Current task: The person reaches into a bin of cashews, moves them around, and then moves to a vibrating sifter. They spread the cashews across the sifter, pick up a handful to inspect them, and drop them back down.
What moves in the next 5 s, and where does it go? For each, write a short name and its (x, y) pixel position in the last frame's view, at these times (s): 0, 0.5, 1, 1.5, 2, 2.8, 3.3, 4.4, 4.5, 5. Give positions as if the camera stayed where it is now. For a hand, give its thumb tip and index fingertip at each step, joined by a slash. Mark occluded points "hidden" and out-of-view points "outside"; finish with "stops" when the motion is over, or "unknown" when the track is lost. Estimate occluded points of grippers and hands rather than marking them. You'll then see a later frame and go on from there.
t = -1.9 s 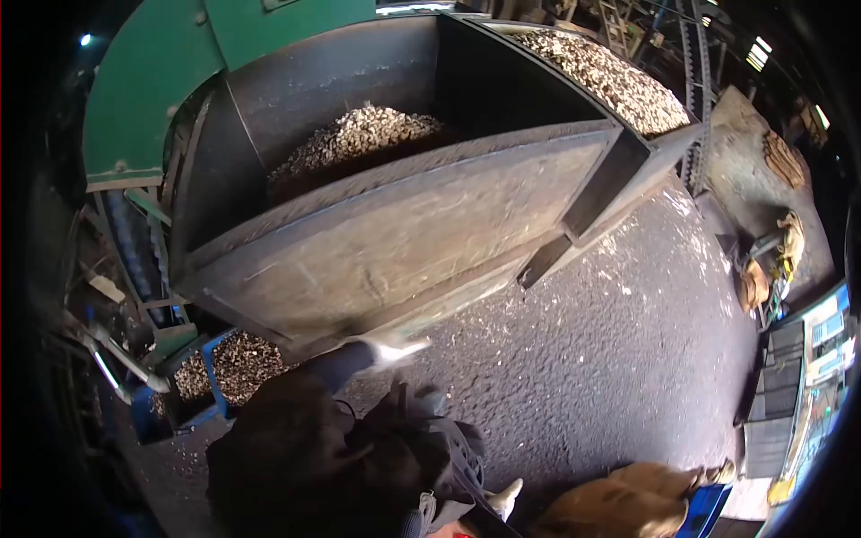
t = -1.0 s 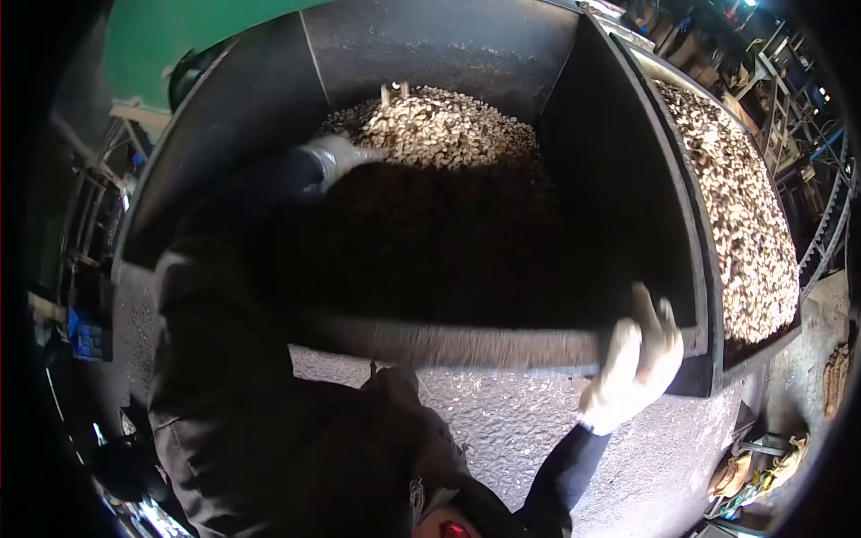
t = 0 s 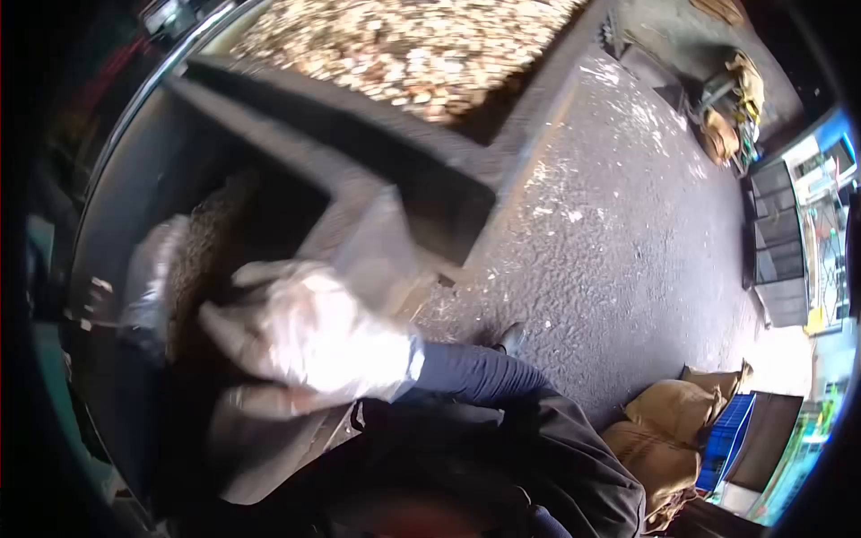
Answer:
left hand: (178, 230)/(182, 232) outside outside outside outside outside outside (193, 17)/(178, 29) (186, 30)/(173, 44) (177, 62)/(173, 70)
right hand: (255, 390)/(236, 309) (626, 193)/(620, 212) (646, 164)/(644, 176) (623, 97)/(624, 101) (572, 24)/(568, 27) outside outside (208, 45)/(209, 46) (212, 45)/(211, 47) (203, 47)/(207, 51)

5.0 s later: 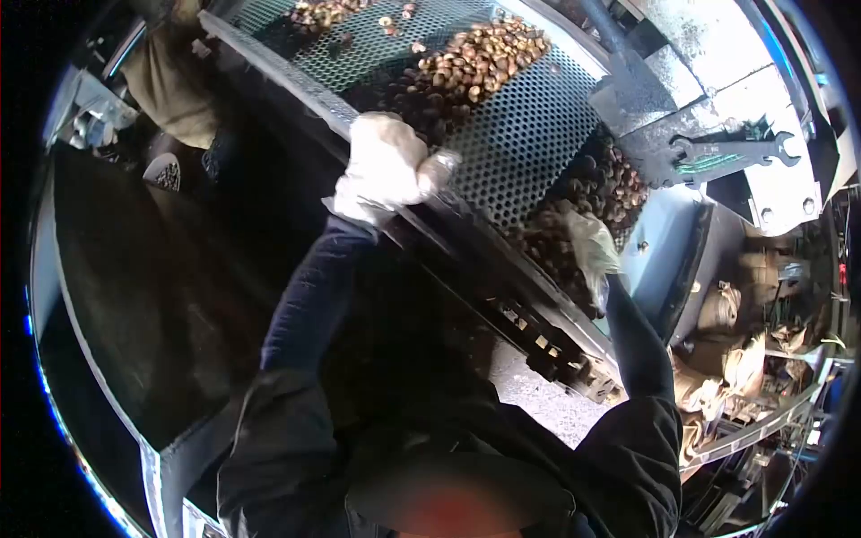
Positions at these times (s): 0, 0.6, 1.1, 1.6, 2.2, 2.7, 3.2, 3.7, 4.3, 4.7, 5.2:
pile of brown cashews: (587, 215) (590, 239) (565, 230) (534, 213) (566, 242) (536, 209) (563, 247) (522, 210) (540, 225) (532, 227) (536, 215)
left hand: (463, 170)/(416, 177) (458, 169)/(412, 176) (440, 140)/(397, 140) (417, 143)/(393, 152) (435, 136)/(394, 148) (414, 136)/(392, 149) (422, 131)/(400, 143) (428, 135)/(393, 145) (432, 149)/(410, 149) (423, 132)/(400, 145) (463, 191)/(473, 182)
right hand: (566, 201)/(559, 206) (608, 120)/(613, 118) (590, 177)/(581, 185) (597, 136)/(585, 144) (585, 196)/(575, 201) (611, 147)/(599, 156) (602, 175)/(590, 177) (564, 195)/(545, 198) (596, 129)/(594, 132) (584, 196)/(579, 194) (569, 228)/(571, 217)

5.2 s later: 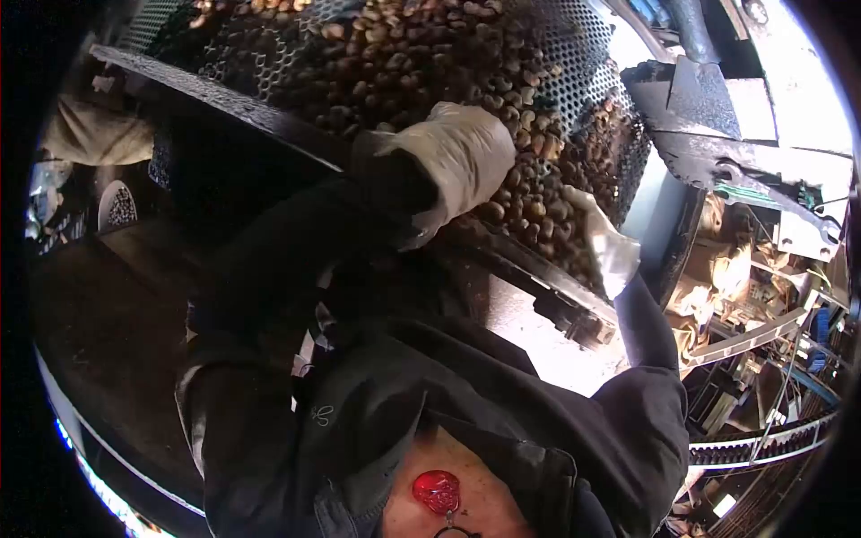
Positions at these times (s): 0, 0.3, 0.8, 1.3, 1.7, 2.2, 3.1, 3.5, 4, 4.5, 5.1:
pile of brown cashews: (541, 182) (524, 165) (500, 147) (496, 154) (482, 140) (486, 143) (482, 142) (473, 149) (479, 149) (488, 140) (456, 125)
handful of cashews: hidden (451, 89) (310, 55) (313, 85) (262, 92) hidden hidden hidden hidden hidden hidden
left hand: (466, 187)/(472, 166) (449, 113)/(453, 92) (335, 64)/(335, 46) (323, 66)/(335, 44) (274, 66)/(275, 45) (200, 214)/(199, 209) (371, 117)/(331, 123) (363, 105)/(307, 141) (371, 108)/(326, 146) (370, 105)/(319, 138) (357, 113)/(324, 137)
right hand: (580, 199)/(579, 182) (623, 133)/(590, 129) (586, 143)/(576, 138) (576, 215)/(573, 190) (609, 122)/(578, 119) (581, 164)/(578, 155) (613, 138)/(574, 146) (580, 126)/(575, 128) (546, 222)/(532, 225) (625, 153)/(586, 160) (540, 234)/(536, 224)

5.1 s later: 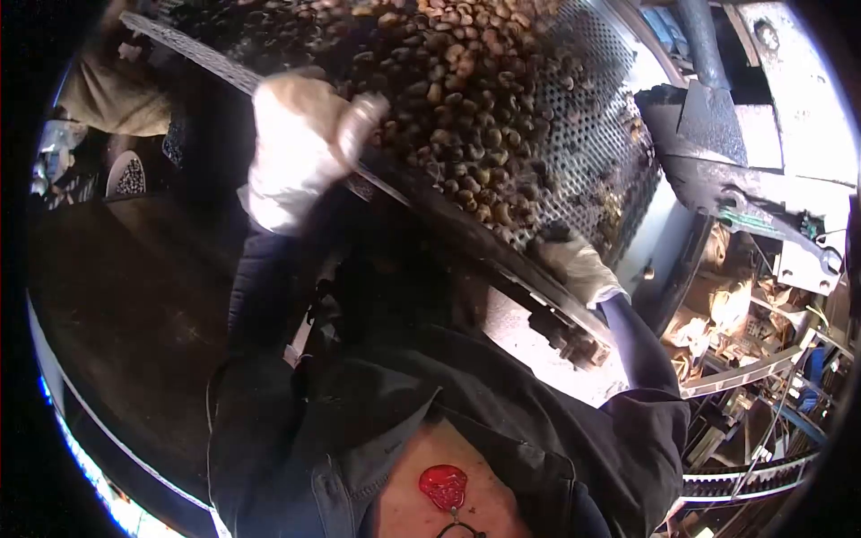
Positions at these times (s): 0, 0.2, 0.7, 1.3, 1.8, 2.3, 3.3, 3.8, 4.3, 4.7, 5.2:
pile of brown cashews: (471, 134) (469, 135) (473, 134) (469, 113) (476, 101) (501, 36) (478, 72) (465, 81) (472, 82) (467, 97) (460, 61)
left hand: (377, 109)/(342, 129) (390, 108)/(345, 136) (379, 108)/(347, 128) (380, 108)/(344, 127) (381, 116)/(349, 127) (388, 111)/(332, 136) (398, 105)/(349, 125) (403, 106)/(362, 127) (394, 102)/(358, 120) (398, 100)/(363, 118) (397, 105)/(357, 130)
right hand: (544, 250)/(541, 240) (546, 266)/(530, 264) (615, 137)/(607, 138) (535, 273)/(535, 275) (612, 122)/(618, 116) (592, 180)/(602, 162) (601, 122)/(598, 121) (542, 266)/(532, 263) (618, 127)/(610, 125) (571, 194)/(566, 195) (556, 227)/(550, 238)

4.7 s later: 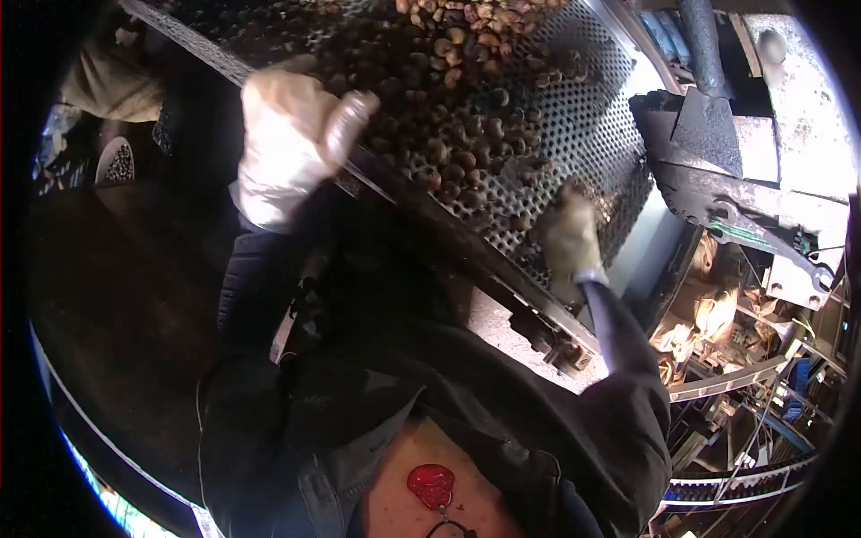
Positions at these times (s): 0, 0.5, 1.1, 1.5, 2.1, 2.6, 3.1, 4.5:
pile of brown cashews: (451, 94) (442, 57) (478, 12) (448, 18) (418, 40) (423, 63) (411, 52) outside
left hand: (368, 99)/(332, 117) (368, 104)/(326, 129) (363, 100)/(322, 123) (365, 113)/(319, 128) (365, 104)/(323, 124) (361, 96)/(323, 124) (340, 98)/(329, 115) (224, 33)/(194, 46)
right hand: (555, 197)/(549, 198) (535, 233)/(529, 245) (391, 7)/(397, 2) outside/(512, 3) (445, 131)/(449, 104) (544, 217)/(554, 203) (531, 269)/(522, 275) outside

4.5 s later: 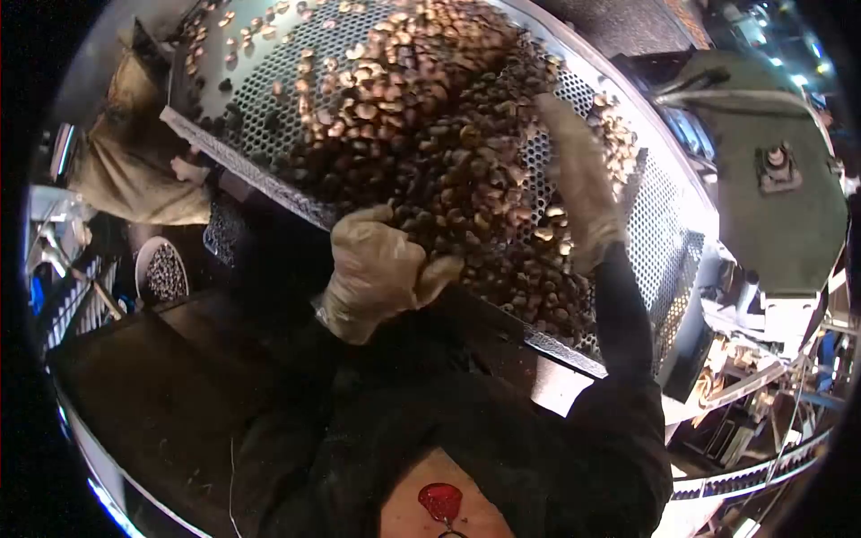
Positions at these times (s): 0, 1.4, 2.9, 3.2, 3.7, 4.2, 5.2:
pile of brown cashews: (491, 188) (488, 193) (488, 198) (496, 202) (506, 203) (489, 196) (483, 192)
left hand: (437, 256)/(398, 265) (432, 250)/(396, 266) (431, 249)/(392, 263) (432, 250)/(396, 259) (440, 246)/(395, 265) (446, 244)/(389, 265) (426, 240)/(384, 259)
right hand: (556, 124)/(558, 106) (589, 124)/(589, 109) (589, 158)/(571, 158) (583, 190)/(558, 185) (597, 98)/(582, 112) (585, 180)/(567, 179) (562, 212)/(561, 187)

